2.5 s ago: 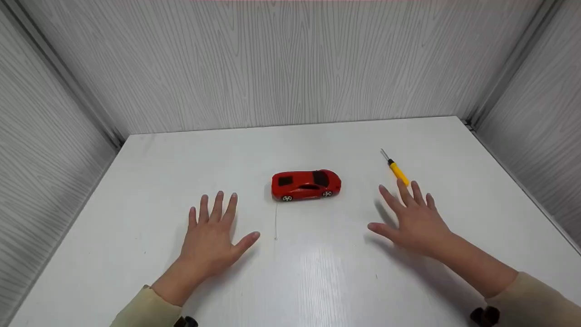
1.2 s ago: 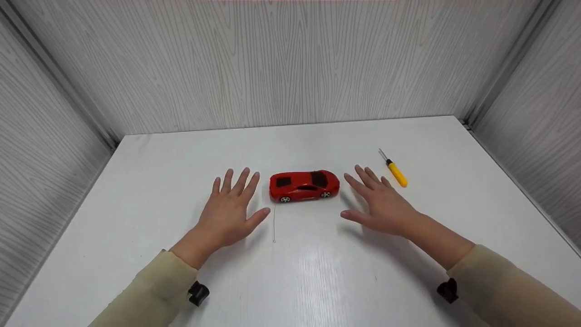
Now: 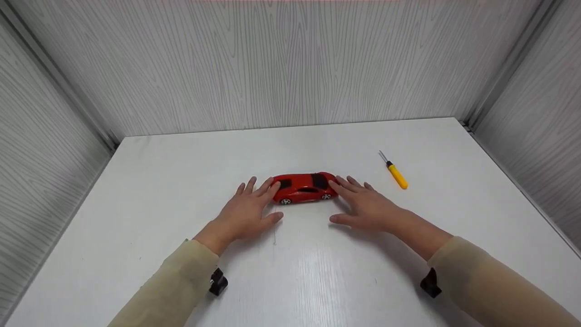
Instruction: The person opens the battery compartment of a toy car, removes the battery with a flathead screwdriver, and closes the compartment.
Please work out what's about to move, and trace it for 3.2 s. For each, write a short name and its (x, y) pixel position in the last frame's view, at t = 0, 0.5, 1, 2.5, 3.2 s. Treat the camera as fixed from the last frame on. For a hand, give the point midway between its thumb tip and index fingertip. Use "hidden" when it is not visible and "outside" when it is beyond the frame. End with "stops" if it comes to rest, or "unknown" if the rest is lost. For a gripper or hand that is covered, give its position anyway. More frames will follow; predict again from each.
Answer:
red toy car: (304, 187) (305, 190) (310, 199) (315, 224) hidden
left hand: (277, 194) (278, 196) (281, 208) (282, 232) unknown
right hand: (325, 197) (326, 199) (333, 213) (343, 238) unknown

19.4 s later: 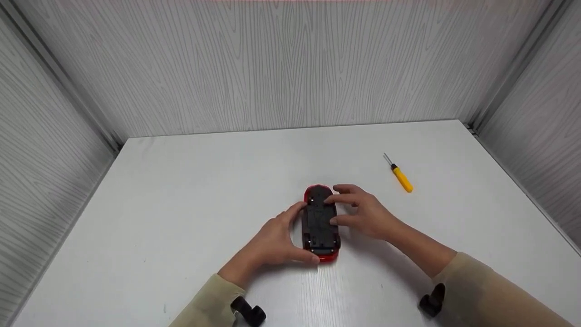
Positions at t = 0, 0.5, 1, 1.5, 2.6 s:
black battery cover: (320, 218) (320, 216) (320, 216) (320, 216) (342, 198)
right hand: (324, 209) (324, 207) (325, 204) (326, 202) (348, 187)

